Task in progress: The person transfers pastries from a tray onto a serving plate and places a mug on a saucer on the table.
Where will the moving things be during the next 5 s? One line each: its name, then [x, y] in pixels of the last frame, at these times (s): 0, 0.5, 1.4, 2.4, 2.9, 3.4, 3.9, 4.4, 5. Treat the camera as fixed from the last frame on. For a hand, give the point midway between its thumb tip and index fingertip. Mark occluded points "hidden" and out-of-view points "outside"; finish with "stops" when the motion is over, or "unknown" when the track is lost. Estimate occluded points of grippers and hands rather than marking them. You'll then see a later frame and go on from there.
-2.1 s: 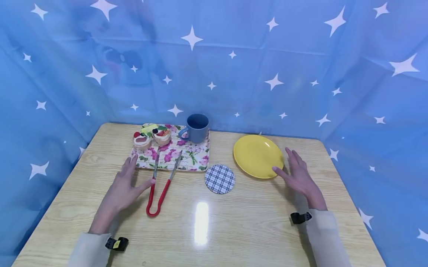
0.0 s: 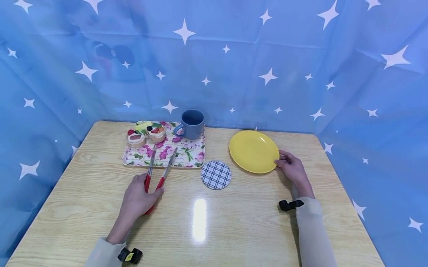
metal tongs with red handles: [155, 179] [151, 177] [142, 173] [126, 161] [120, 160] [119, 161] [120, 162] stops
left hand: [160, 183] [155, 183] [147, 174] [130, 163] [123, 162] [122, 163] [123, 163] [126, 162] [127, 162]

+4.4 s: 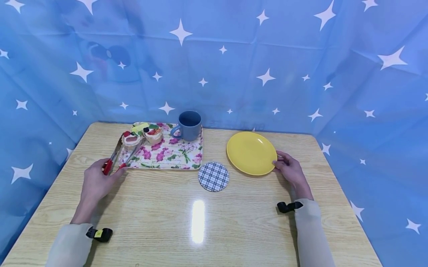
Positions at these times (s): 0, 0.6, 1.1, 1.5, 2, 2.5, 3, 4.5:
metal tongs with red handles: [118, 162] [118, 162] [117, 162] [115, 162] [118, 162] [121, 162] [126, 162] [150, 166]
cream pastry with pink center and berries: [131, 140] [130, 140] [129, 141] [128, 140] [131, 139] [134, 138] [140, 137] [167, 144]
left hand: [122, 164] [123, 164] [122, 164] [121, 165] [122, 164] [125, 164] [131, 164] [155, 171]

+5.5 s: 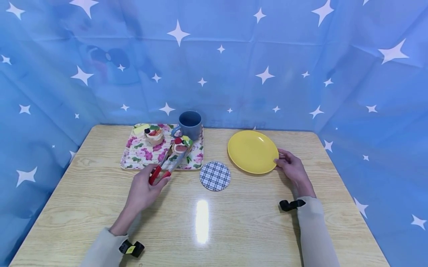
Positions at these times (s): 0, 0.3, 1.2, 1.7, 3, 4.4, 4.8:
metal tongs with red handles: [165, 168] [168, 168] [177, 169] [182, 169] [196, 164] [210, 161] [215, 158]
cream pastry with pink center and berries: [181, 147] [184, 147] [194, 148] [199, 149] [212, 145] [225, 143] [230, 142]
left hand: [171, 173] [174, 173] [183, 173] [188, 173] [201, 167] [215, 164] [220, 162]

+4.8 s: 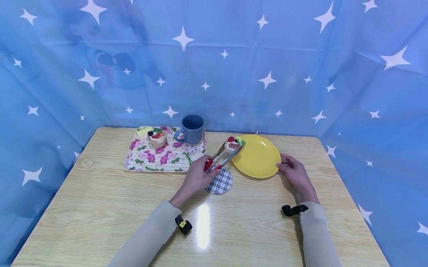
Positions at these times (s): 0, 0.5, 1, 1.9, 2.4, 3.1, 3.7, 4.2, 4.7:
metal tongs with red handles: [217, 161] [223, 158] [226, 155] [237, 152] [238, 152] [238, 153] [234, 155] [229, 158] [225, 160]
cream pastry with pink center and berries: [233, 145] [239, 142] [242, 140] [252, 138] stops
left hand: [222, 165] [228, 161] [232, 158] [242, 155] [244, 155] [242, 157] [238, 158] [234, 160] [229, 162]

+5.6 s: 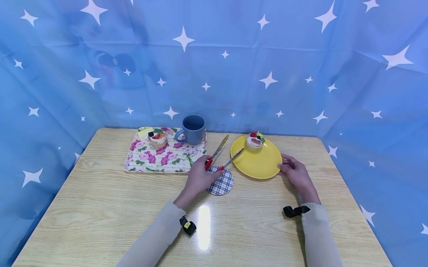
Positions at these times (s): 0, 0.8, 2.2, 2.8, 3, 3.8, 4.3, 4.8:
metal tongs with red handles: [218, 162] [209, 162] [189, 163] [180, 162] [177, 162] [165, 158] [159, 156] [154, 155]
left hand: [222, 164] [214, 166] [194, 164] [185, 164] [182, 164] [170, 160] [163, 158] [158, 157]

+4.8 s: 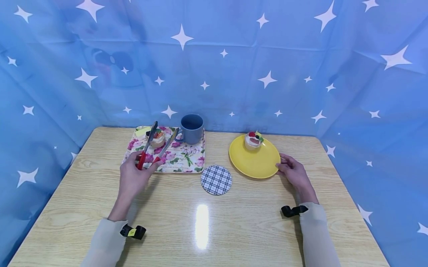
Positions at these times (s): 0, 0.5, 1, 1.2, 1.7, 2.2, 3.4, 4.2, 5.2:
left hand: [156, 157] [152, 155] [149, 155] [148, 155] [147, 156] [147, 156] [149, 157] stops

